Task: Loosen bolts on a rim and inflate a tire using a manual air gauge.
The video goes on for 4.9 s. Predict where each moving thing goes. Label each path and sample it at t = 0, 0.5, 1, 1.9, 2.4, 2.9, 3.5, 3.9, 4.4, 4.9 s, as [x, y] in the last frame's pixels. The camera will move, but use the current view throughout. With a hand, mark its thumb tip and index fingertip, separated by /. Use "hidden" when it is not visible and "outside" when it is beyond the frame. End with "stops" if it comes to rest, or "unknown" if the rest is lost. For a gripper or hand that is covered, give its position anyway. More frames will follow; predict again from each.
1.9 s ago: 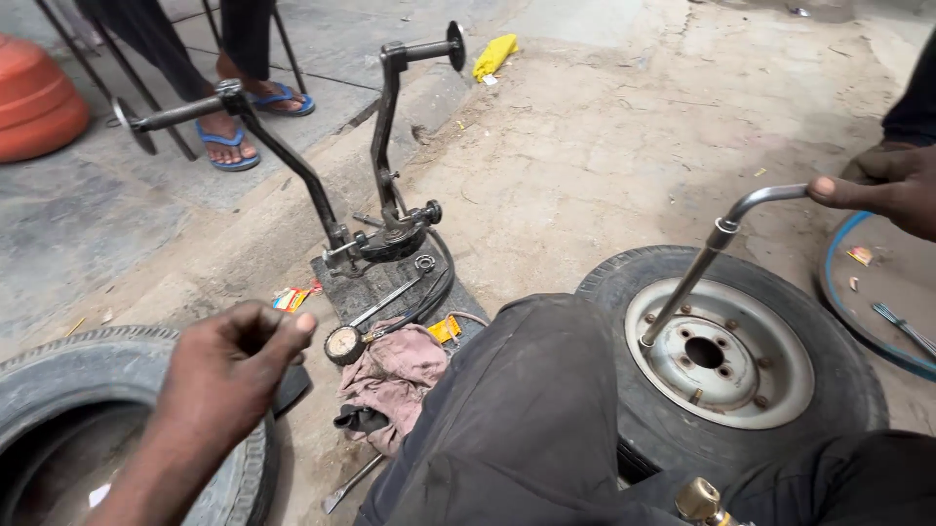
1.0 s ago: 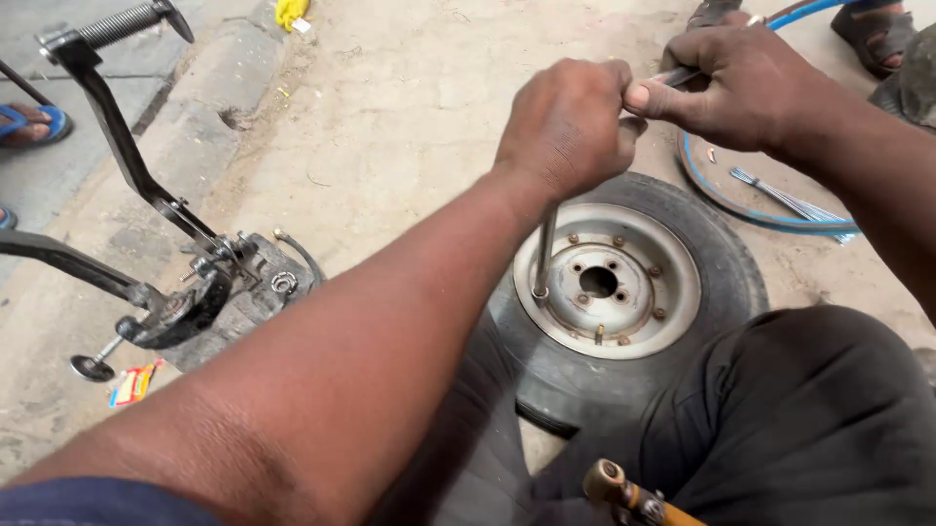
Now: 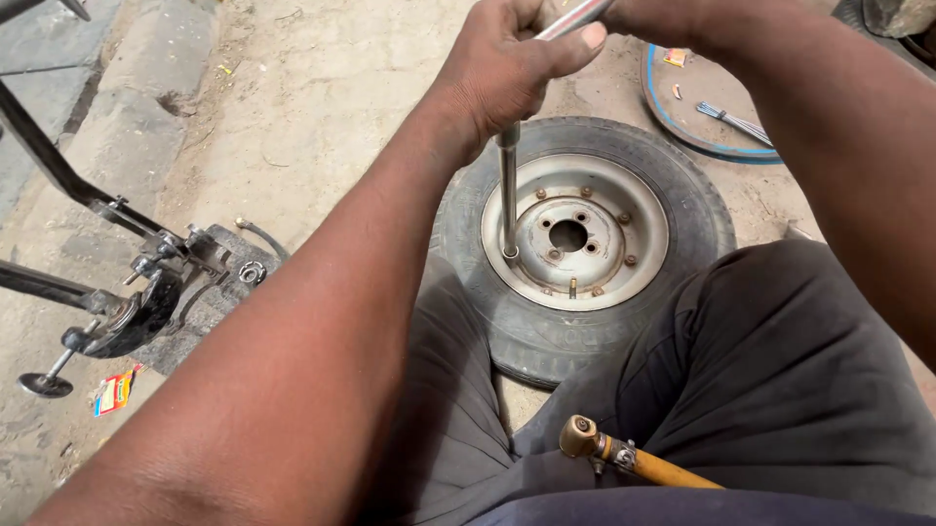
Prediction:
L-shaped steel socket wrench: [507, 143] [509, 194] [609, 131] [577, 116] [574, 106] [696, 39] [715, 102] [669, 73] [667, 93] [685, 107]
left hand: [598, 57]/[574, 52] [587, 59]/[559, 58] [651, 47]/[633, 44] [651, 104]/[615, 112] [619, 125]/[641, 123] [756, 24]/[738, 63] [731, 111]/[744, 103] [722, 81]/[715, 106] [704, 115]/[714, 119] [671, 238]/[649, 228]
right hand: [601, 28]/[620, 24] [576, 51]/[597, 33] [544, 32]/[586, 30] [728, 225]/[782, 240] [720, 223]/[800, 205] [850, 185]/outside [895, 135]/[927, 178] [838, 201]/[917, 194] [829, 193]/[882, 209] [883, 121]/outside

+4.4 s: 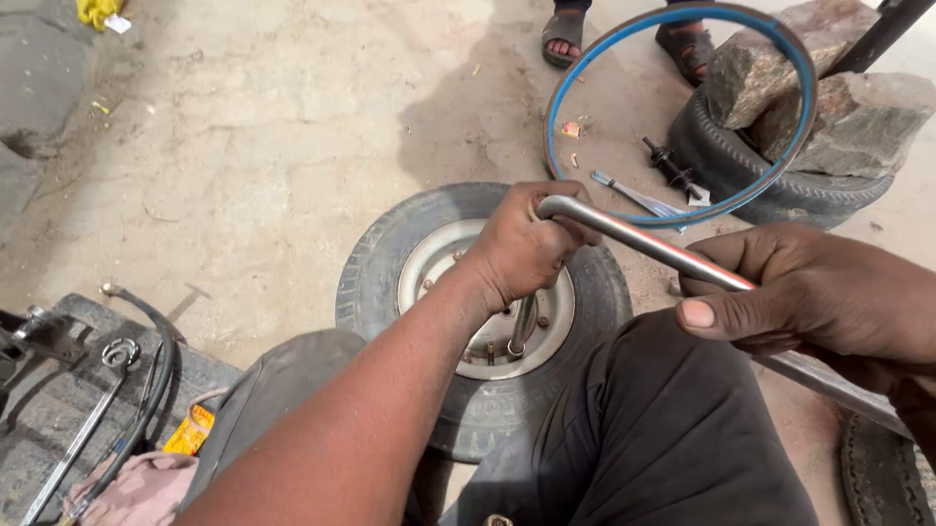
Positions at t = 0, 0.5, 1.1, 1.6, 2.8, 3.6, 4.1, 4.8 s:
L-shaped steel socket wrench: [553, 207] [568, 220] [556, 212] [613, 154] [594, 250] [691, 177] [665, 186] [635, 197]
left hand: [583, 227]/[591, 232] [567, 323]/[549, 308] [554, 346]/[521, 338] [572, 294]/[551, 284] [730, 157]/[677, 160] [715, 154]/[685, 148] unknown
right hand: [680, 305]/[720, 317] [708, 265]/[795, 294] [705, 222]/[770, 234] [756, 176]/[813, 194] [735, 185]/[768, 227] [746, 203]/[750, 238] [741, 243]/[732, 258] [741, 208]/[774, 208]

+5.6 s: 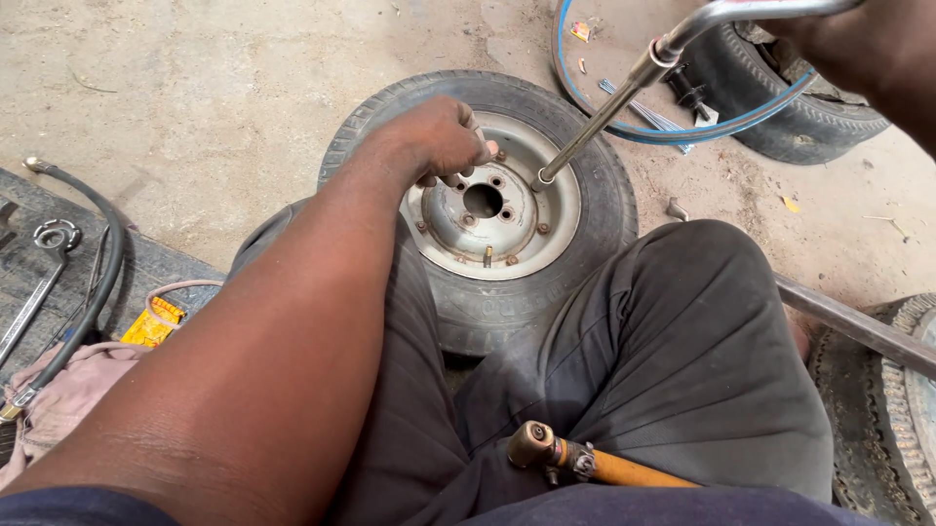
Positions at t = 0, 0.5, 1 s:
L-shaped steel socket wrench: [654, 63] [628, 86] [598, 112]

